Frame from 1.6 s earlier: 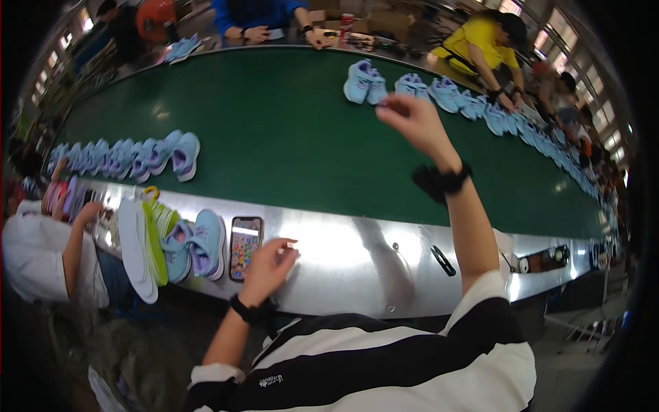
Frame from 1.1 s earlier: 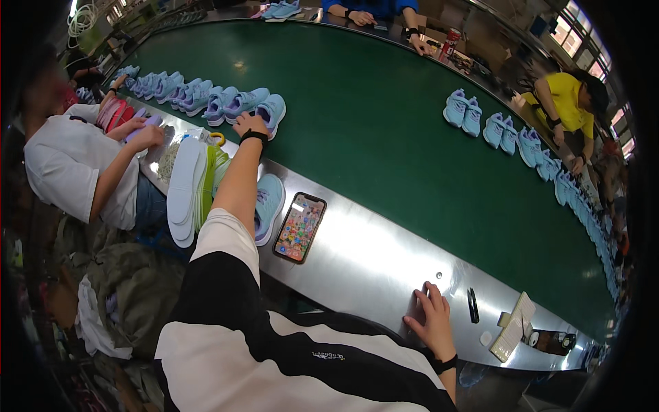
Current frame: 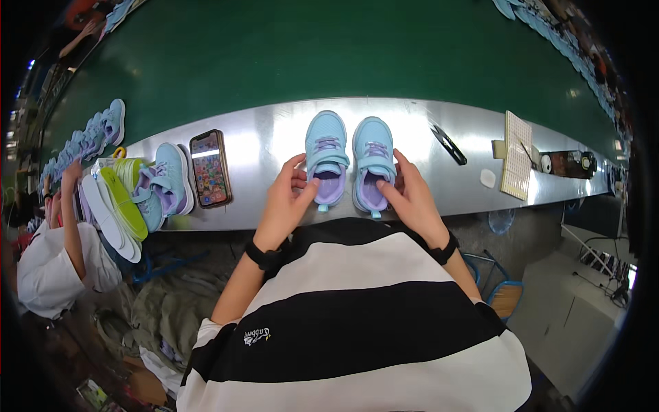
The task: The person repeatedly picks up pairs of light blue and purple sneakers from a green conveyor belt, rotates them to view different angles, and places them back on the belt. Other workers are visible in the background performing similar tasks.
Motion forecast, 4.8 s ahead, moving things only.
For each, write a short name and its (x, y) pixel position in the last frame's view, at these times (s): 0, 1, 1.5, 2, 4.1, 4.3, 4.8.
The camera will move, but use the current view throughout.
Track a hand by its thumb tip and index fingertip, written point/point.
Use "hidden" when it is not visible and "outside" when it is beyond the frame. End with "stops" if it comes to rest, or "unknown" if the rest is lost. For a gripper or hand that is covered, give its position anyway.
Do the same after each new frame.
light blue and purple sneaker: (326, 158) (305, 145) (305, 113) outside stops
light blue and purple sneaker: (373, 163) (359, 138) (351, 109) outside stops
light blue and purple sneaker: hidden hidden hidden hidden (132, 112) (134, 110) (155, 95)
light blue and purple sneaker: hidden hidden hidden hidden (150, 104) (153, 104) (171, 87)
left hand: (316, 179)/(306, 157) (298, 167)/(283, 134) (276, 129)/(299, 125) (281, 147)/(275, 121) (152, 109)/(119, 104) (153, 106)/(120, 101) (168, 88)/(150, 85)
right hand: (379, 184)/(394, 153) (365, 163)/(378, 118) (383, 111)/(353, 109) (379, 120)/(383, 100) (379, 175)/(379, 162) (377, 168)/(377, 161) (373, 162)/(376, 160)

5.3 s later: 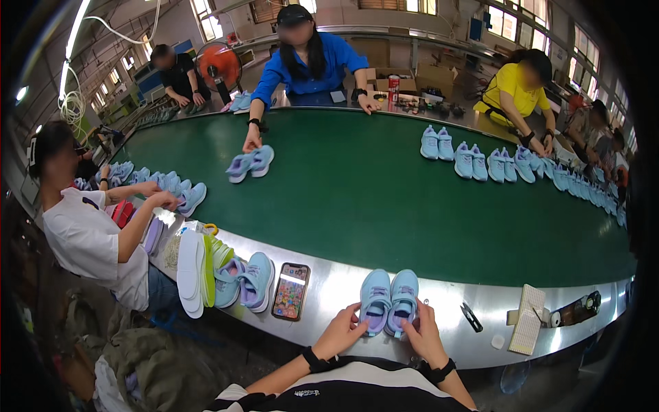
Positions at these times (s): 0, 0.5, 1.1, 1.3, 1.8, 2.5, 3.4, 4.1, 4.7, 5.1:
light blue and purple sneaker: (375, 300) (374, 300) (373, 293) (370, 288) (366, 287) (363, 302) (367, 303) (362, 282) (367, 290) (360, 302)
light blue and purple sneaker: (403, 302) (401, 301) (410, 296) (411, 293) (409, 288) (396, 305) (402, 304) (412, 292) (409, 296) (412, 308)
left hand: (370, 326)/(360, 306) (375, 314)/(359, 291) (360, 303)/(365, 295) (357, 303)/(365, 290) (359, 317)/(361, 288) (349, 299)/(349, 291) (356, 298)/(357, 293) (346, 279)/(364, 279) (350, 283)/(368, 278) (344, 287)/(370, 289)
right hand: (401, 324)/(416, 300) (399, 316)/(418, 295) (413, 311)/(411, 304) (413, 308)/(410, 291) (410, 321)/(423, 291) (409, 306)/(413, 295) (412, 305)/(413, 298) (428, 287)/(407, 283) (434, 289)/(411, 283) (435, 296)/(412, 292)

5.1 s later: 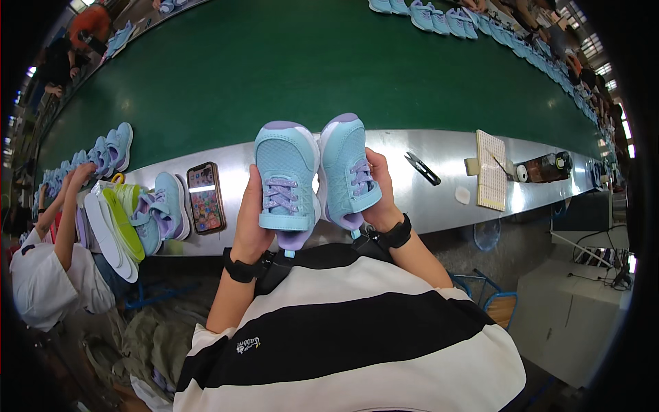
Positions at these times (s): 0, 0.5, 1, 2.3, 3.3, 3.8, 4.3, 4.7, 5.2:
light blue and purple sneaker: (286, 180) (273, 193) (293, 182) hidden (463, 25) (463, 25) (463, 25) hidden hidden
light blue and purple sneaker: (346, 170) (348, 180) (333, 162) hidden (449, 21) (449, 21) (449, 21) hidden hidden
light blue and purple sneaker: hidden hidden hidden (108, 142) (140, 136) (300, 180) (291, 164) (281, 160) (291, 179)
light blue and purple sneaker: hidden hidden hidden (125, 136) (156, 127) (334, 169) (337, 156) (344, 148) (335, 171)
left hand: (245, 169)/(280, 161) (254, 178)/(275, 176) (280, 193)/(276, 180) (239, 186)/(241, 180) (162, 131)/(143, 126) (311, 202)/(287, 183) (282, 190)/(281, 170) (269, 196)/(253, 161) (271, 187)/(255, 163)
right hand: (367, 148)/(335, 150) (376, 155)/(346, 156) (341, 196)/(318, 178) outside (350, 215)/(346, 188) (342, 190)/(351, 161) (351, 174)/(341, 161) (361, 170)/(361, 135) (351, 181)/(360, 144)

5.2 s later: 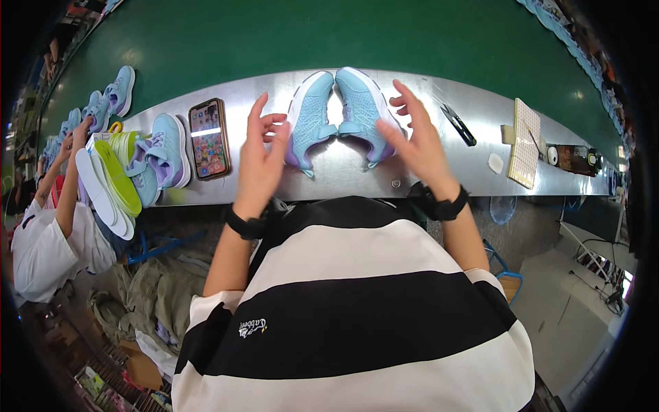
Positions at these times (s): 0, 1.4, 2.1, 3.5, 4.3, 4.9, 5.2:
light blue and purple sneaker: (310, 118) (312, 110) (325, 107) outside stops
light blue and purple sneaker: (364, 113) (381, 103) (366, 115) outside stops
light blue and purple sneaker: hidden (111, 94) (111, 94) (124, 89) (319, 137) (304, 84) (312, 115)
light blue and purple sneaker: hidden (128, 80) (128, 80) (155, 71) (360, 118) (382, 83) (360, 106)
left hand: (287, 126)/(268, 98) (294, 126)/(281, 91) (272, 129)/(273, 114) (159, 83)/(128, 83) (314, 159)/(296, 133) (284, 122)/(276, 92) (313, 152)/(297, 111)
right hand: (382, 126)/(394, 86) (411, 105)/(383, 82) (353, 125)/(352, 120) (397, 166)/(399, 123) (374, 138)/(379, 119) (390, 120)/(396, 80) (364, 144)/(377, 97)

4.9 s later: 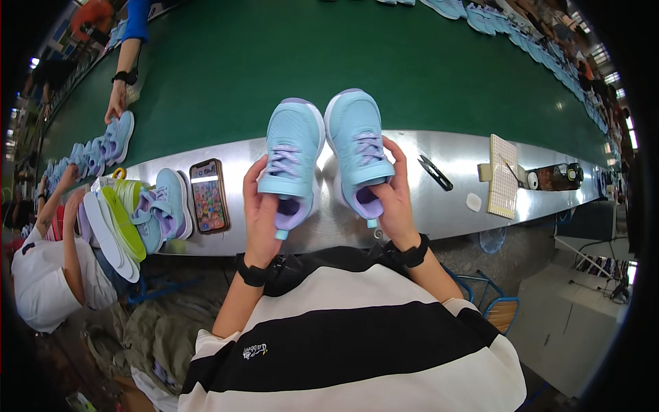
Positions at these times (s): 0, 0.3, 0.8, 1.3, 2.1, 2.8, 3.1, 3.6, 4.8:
light blue and purple sneaker: (292, 160) (301, 181) (299, 167) (300, 165) (297, 167) (319, 124) outside outside outside
light blue and purple sneaker: (359, 150) (343, 169) (346, 159) (338, 161) (335, 161) (324, 167) (326, 10) outside outside
left hand: (277, 186)/(269, 158) (304, 211)/(288, 174) (269, 168)/(289, 159) (281, 181)/(272, 162) (296, 214)/(306, 193) (266, 218)/(262, 212) (268, 220)/(264, 217) (268, 220)/(264, 218) (264, 216)/(259, 220)
right hand: (369, 180)/(374, 142) (349, 201)/(358, 158) (374, 149)/(343, 146) (358, 160)/(362, 139) (361, 172)/(358, 159) (326, 151)/(332, 140) outside (305, 93)/(299, 73) (316, 124)/(315, 118)

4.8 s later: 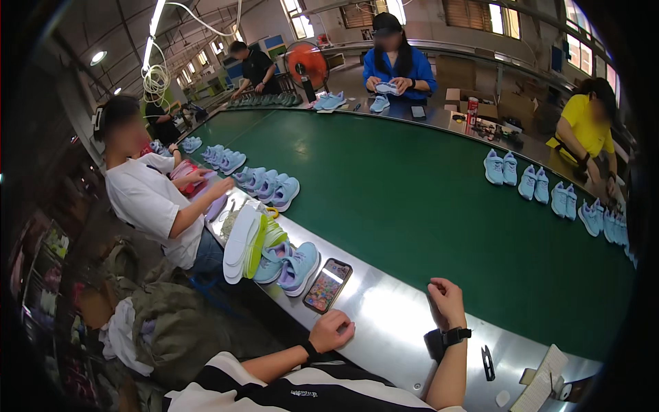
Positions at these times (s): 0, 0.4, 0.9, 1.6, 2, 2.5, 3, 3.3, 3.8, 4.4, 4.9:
light blue and purple sneaker: (273, 187) (273, 187) (273, 187) (273, 187) (273, 187) (273, 187) (273, 187) (296, 194) (303, 195) (307, 201) (420, 307)
light blue and purple sneaker: (285, 194) (285, 194) (285, 194) (285, 194) (285, 194) (285, 194) (285, 194) (310, 203) (317, 201) (325, 205) (441, 331)
left hand: (352, 324)/(347, 325) (352, 323)/(342, 328) (350, 321)/(341, 327) (351, 321)/(341, 327) (352, 318)/(342, 324) (351, 319)/(341, 326) (353, 272)/(348, 271) (314, 202)/(301, 180) (316, 204)/(306, 182) (323, 210)/(312, 191) (364, 313)/(380, 274)
right hand: (430, 287)/(432, 281) (426, 284)/(427, 279) (423, 286)/(425, 280) (414, 294)/(419, 283) (417, 292)/(423, 282) (420, 291)/(424, 282) (421, 290)/(424, 281) (419, 292)/(422, 284) (417, 290)/(421, 281) (421, 349)/(428, 332) (409, 335)/(434, 316)

